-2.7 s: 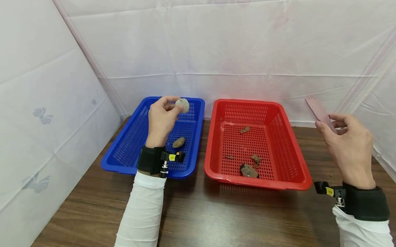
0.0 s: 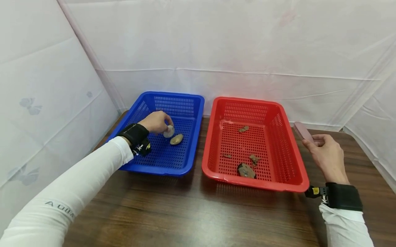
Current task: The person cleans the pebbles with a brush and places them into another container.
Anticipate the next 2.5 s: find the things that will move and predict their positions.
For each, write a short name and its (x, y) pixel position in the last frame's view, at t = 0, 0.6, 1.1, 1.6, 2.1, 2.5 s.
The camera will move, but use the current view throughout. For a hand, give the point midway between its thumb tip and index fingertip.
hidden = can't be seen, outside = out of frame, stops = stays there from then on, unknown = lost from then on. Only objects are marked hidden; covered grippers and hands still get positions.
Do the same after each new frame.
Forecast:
white round pebble: (169, 131) (167, 137) (165, 138) (166, 139) (166, 139) hidden
pink scrub brush: (304, 134) (302, 136) (300, 140) (300, 143) (300, 144) (303, 138)
left hand: (165, 129) (162, 134) (162, 136) (163, 134) (179, 119) (196, 114)
right hand: (307, 140) (305, 142) (302, 146) (301, 149) (301, 150) (305, 145)

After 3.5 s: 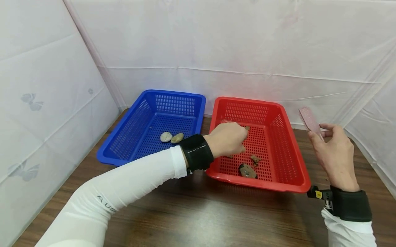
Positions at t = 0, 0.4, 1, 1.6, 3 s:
pink scrub brush: (312, 124) (314, 122) (314, 117) (308, 116) hidden
left hand: (239, 148) (247, 158) (245, 174) (246, 174) unknown

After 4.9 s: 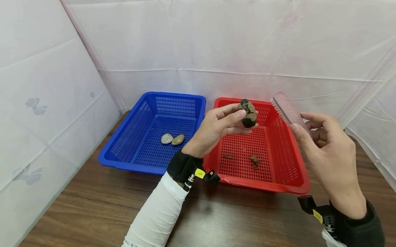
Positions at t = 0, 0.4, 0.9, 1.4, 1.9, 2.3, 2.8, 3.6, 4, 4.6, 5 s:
dark mud-covered pebble: (249, 114) (252, 118) (252, 121) (250, 122) (251, 119) (249, 118) (248, 115) stops
pink scrub brush: (291, 115) (281, 120) (275, 122) (269, 122) (284, 117) (273, 122) (268, 122) (263, 124) (269, 121) (268, 121) (275, 119)
right hand: (293, 122) (283, 126) (278, 128) (274, 129) (284, 124) (277, 128) (275, 129) (271, 131) (274, 128) (271, 130) (277, 125)

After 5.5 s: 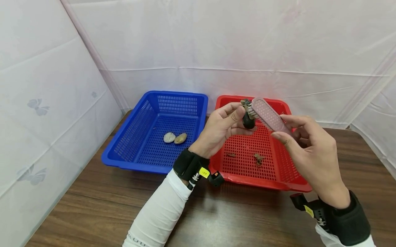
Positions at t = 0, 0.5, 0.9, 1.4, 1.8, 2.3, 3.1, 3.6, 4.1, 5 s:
dark mud-covered pebble: (248, 115) (248, 116) (249, 117) (249, 117) (249, 116) (250, 116) (249, 118) (250, 120) (246, 123) (247, 120)

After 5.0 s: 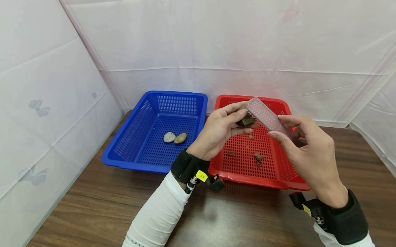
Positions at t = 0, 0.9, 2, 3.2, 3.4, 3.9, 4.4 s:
pink scrub brush: (269, 119) (273, 118) (276, 117) (273, 117) (276, 116) (287, 112) (278, 116)
right hand: (274, 125) (277, 124) (280, 122) (277, 125) (280, 125) (288, 121) (280, 124)

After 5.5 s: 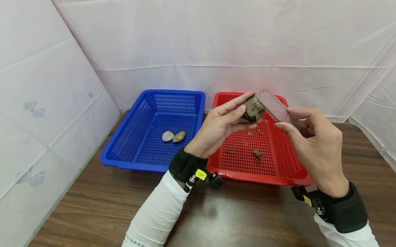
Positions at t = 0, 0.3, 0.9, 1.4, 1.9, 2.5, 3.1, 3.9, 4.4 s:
pink scrub brush: (277, 110) (286, 107) (271, 115) (277, 112) (273, 114) (282, 109) (278, 110) (275, 113) (275, 114)
left hand: (244, 99) (244, 99) (242, 102) (245, 106) (244, 105) (248, 109) stops
right hand: (280, 118) (284, 116) (274, 124) (278, 119) (276, 123) (284, 116) (279, 119) stops

